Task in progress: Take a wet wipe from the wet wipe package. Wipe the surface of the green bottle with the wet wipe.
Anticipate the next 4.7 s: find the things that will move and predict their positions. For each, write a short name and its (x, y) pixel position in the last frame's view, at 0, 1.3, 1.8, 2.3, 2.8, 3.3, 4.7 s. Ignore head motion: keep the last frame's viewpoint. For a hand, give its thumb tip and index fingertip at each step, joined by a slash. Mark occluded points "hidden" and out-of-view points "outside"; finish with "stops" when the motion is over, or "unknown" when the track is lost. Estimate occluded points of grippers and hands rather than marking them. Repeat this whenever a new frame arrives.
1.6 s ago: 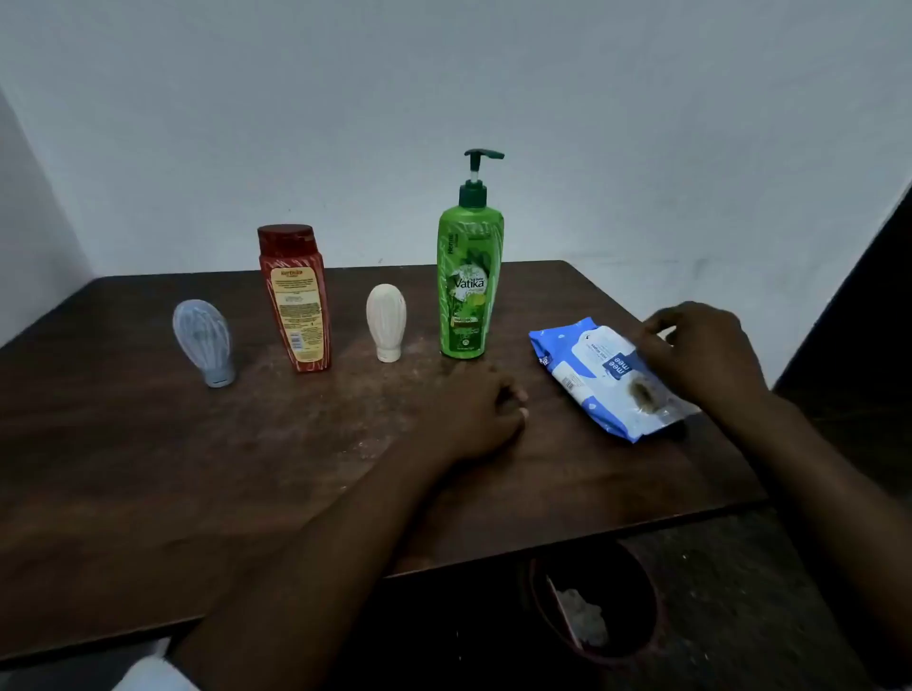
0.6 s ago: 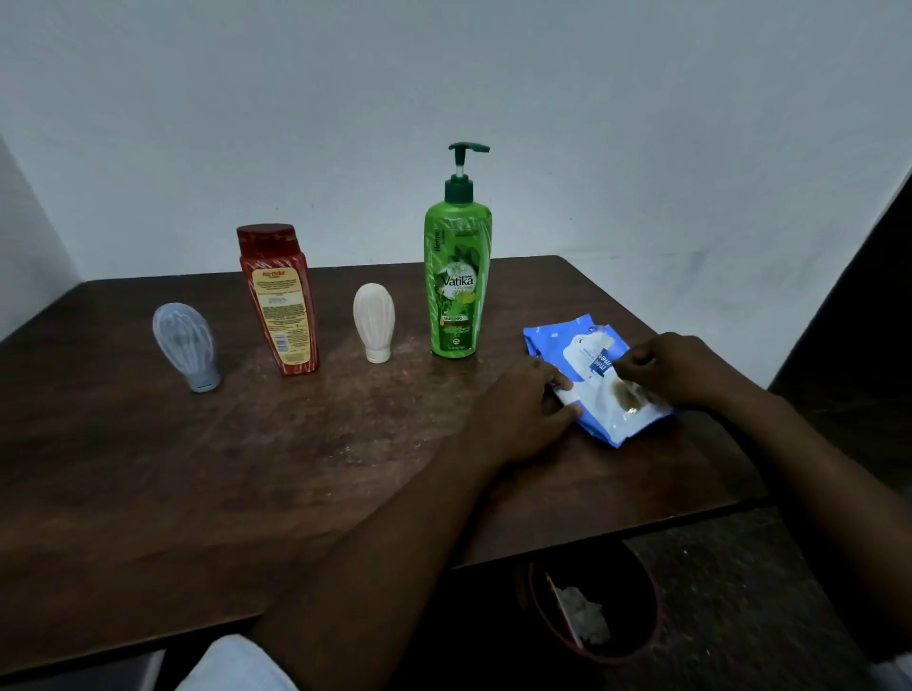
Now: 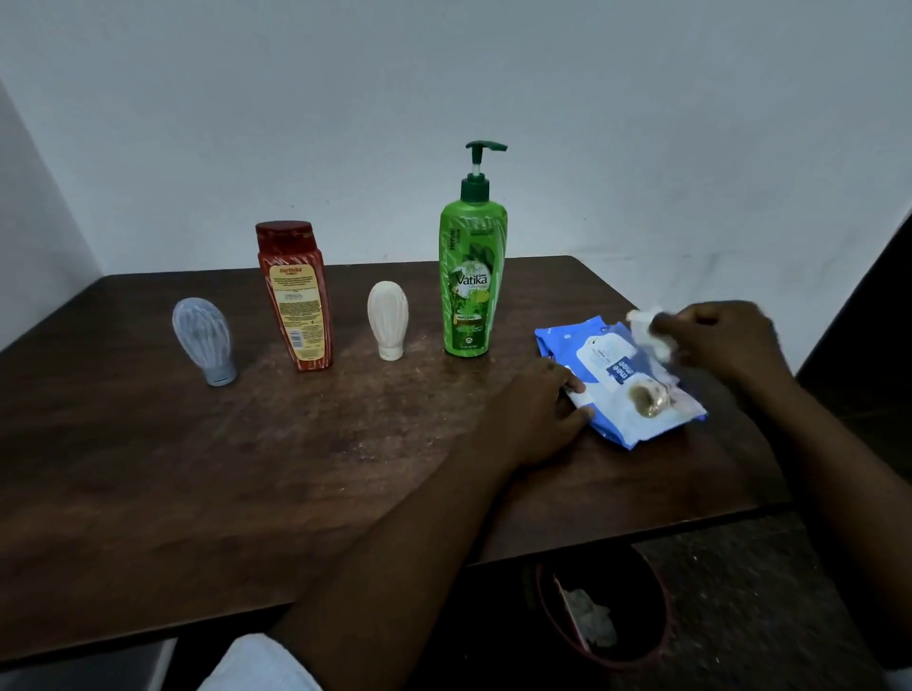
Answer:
green pump bottle: (472, 271) (472, 271) (471, 272) (426, 324) (414, 337) stops
white wet wipe: (650, 333) (471, 371) (469, 378) (497, 357) (462, 257) (435, 258) (444, 399)
left hand: (588, 405)/(579, 383) (461, 207)/(446, 185) (481, 203)/(479, 192) (420, 214)/(424, 225) (406, 228)/(408, 233) (412, 225)/(412, 236) (399, 230)/(402, 240)
right hand: (651, 320)/(666, 343) (471, 375)/(470, 356) (470, 384)/(466, 362) (504, 360)/(500, 340) (484, 253)/(472, 222) (444, 251)/(432, 236) (453, 404)/(437, 384)

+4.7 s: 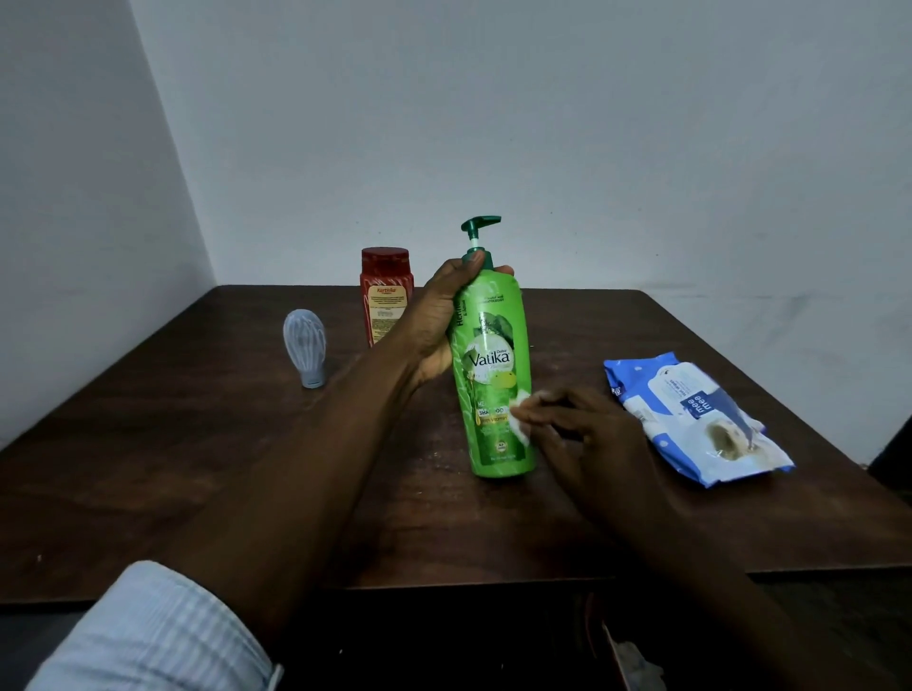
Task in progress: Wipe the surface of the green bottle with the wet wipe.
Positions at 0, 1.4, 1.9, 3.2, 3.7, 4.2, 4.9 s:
white wet wipe: (520, 420) (470, 291) (475, 327) (481, 412) (492, 293) (459, 393) (519, 309)
left hand: (488, 261)/(488, 270) (490, 252)/(509, 249) (484, 255)/(502, 251) (482, 255)/(503, 250) (483, 256)/(505, 245) stops
right hand: (528, 425)/(515, 405) (486, 304)/(474, 296) (487, 330)/(476, 317) (496, 417)/(479, 411) (502, 291)/(492, 277) (472, 401)/(460, 393) (525, 307)/(521, 291)

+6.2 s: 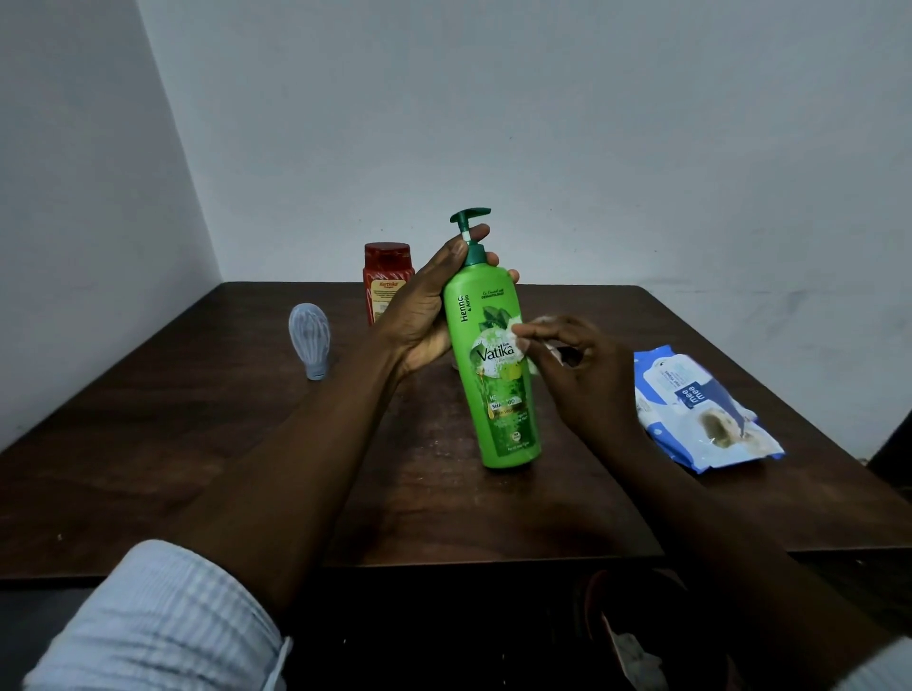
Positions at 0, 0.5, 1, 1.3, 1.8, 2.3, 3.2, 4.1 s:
green pump bottle: (493, 358) (492, 358) (490, 359) (489, 358) (488, 359) (486, 360) (512, 355) (524, 368)
white wet wipe: (522, 342) (485, 423) (525, 391) (522, 401) (508, 454) (544, 447) (523, 376) (552, 459)
left hand: (463, 252)/(489, 239) (466, 252)/(489, 240) (461, 254)/(484, 240) (461, 254)/(484, 243) (460, 253)/(481, 242) (455, 253)/(476, 243) (505, 249)/(517, 242) (506, 256)/(516, 252)
right hand: (525, 341)/(520, 325) (509, 438)/(489, 424) (536, 395)/(527, 382) (529, 407)/(520, 393) (521, 466)/(508, 453) (543, 438)/(536, 431) (527, 377)/(522, 363) (561, 473)/(549, 454)

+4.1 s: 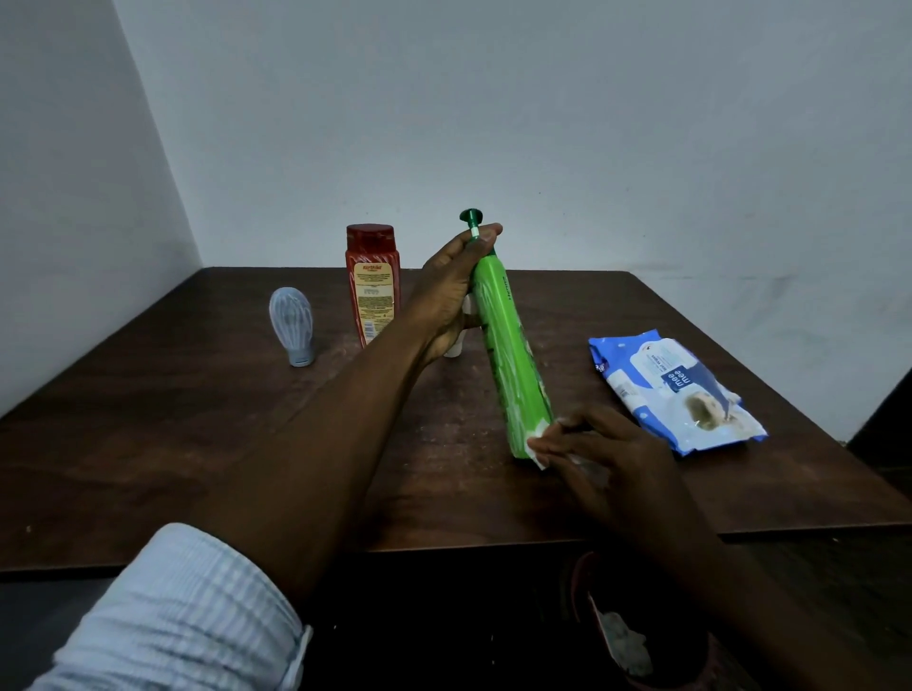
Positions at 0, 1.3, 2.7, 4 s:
green pump bottle: (510, 352) (522, 344) stops
white wet wipe: (537, 442) (526, 262) (538, 321) (512, 271)
left hand: (492, 237)/(503, 233) (513, 231)/(525, 208) (503, 238)/(519, 220) (511, 240)/(526, 219)
right hand: (547, 456)/(535, 437) (540, 261)/(532, 246) (552, 330)/(539, 310) (531, 283)/(516, 267)

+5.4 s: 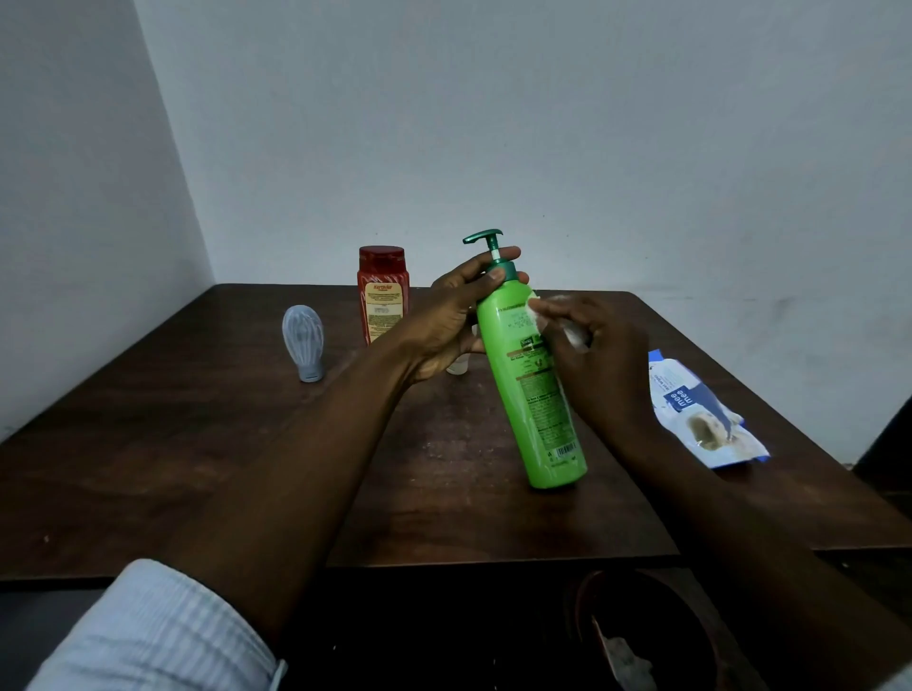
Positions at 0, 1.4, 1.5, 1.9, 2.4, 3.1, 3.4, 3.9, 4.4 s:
green pump bottle: (527, 376) (509, 387) (509, 382) (511, 385) (514, 385) (516, 377) (512, 377) stops
white wet wipe: (539, 312) (503, 370) (486, 398) (521, 475) (524, 485) (537, 371) (538, 360) (548, 456) (515, 442)
left hand: (503, 277)/(519, 259) (484, 285)/(502, 272) (486, 284)/(505, 273) (484, 285)/(501, 275) (486, 283)/(503, 272) (487, 277)/(504, 256) (479, 282)/(496, 256) (473, 285)/(488, 262) (477, 294)/(483, 277)
right hand: (545, 318)/(538, 301) (528, 387)/(500, 369) (519, 416)/(490, 396) (546, 497)/(515, 478) (546, 510)/(517, 490) (544, 373)/(537, 357) (544, 366)/(537, 349) (573, 471)/(551, 451) (541, 455)/(516, 439)

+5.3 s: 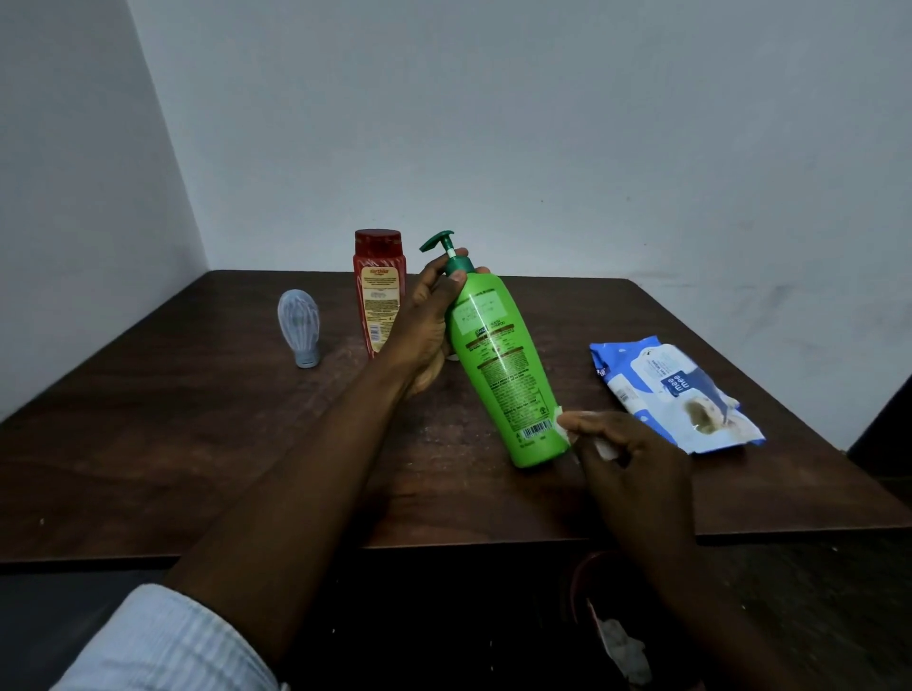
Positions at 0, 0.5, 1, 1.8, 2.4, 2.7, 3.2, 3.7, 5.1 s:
white wet wipe: (566, 427) (539, 441) (570, 430) (564, 426) (515, 428) (543, 381) (506, 419) (518, 359) (526, 432)
left hand: (463, 276)/(465, 256) (465, 275)/(469, 257) (468, 276)/(472, 260) (470, 278)/(474, 260) (474, 275)/(473, 259) (479, 274)/(480, 255) (477, 273)/(479, 254) (484, 270)/(486, 249) (509, 322)/(512, 323)
right hand: (580, 437)/(563, 418) (566, 457)/(546, 437) (580, 435)/(569, 414) (567, 428)/(565, 410) (535, 457)/(509, 443) (554, 387)/(543, 371) (525, 441)/(502, 436) (537, 370)/(521, 355) (550, 443)/(537, 424)

